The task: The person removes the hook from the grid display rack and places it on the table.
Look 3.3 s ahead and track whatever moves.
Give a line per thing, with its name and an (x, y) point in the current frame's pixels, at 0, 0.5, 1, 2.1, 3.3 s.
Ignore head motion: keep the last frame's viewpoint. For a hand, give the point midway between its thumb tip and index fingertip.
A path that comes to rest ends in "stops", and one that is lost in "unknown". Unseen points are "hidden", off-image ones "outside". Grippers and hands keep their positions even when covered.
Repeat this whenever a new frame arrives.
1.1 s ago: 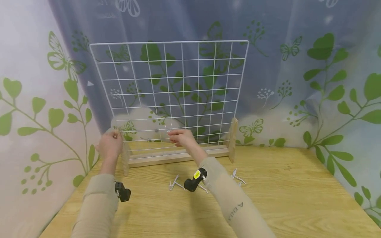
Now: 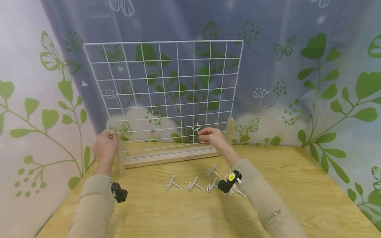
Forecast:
white metal hook: (196, 129) (208, 137) (225, 148) (250, 175) (248, 182)
right hand: (199, 135) (213, 140) (229, 151) (253, 175) (253, 180)

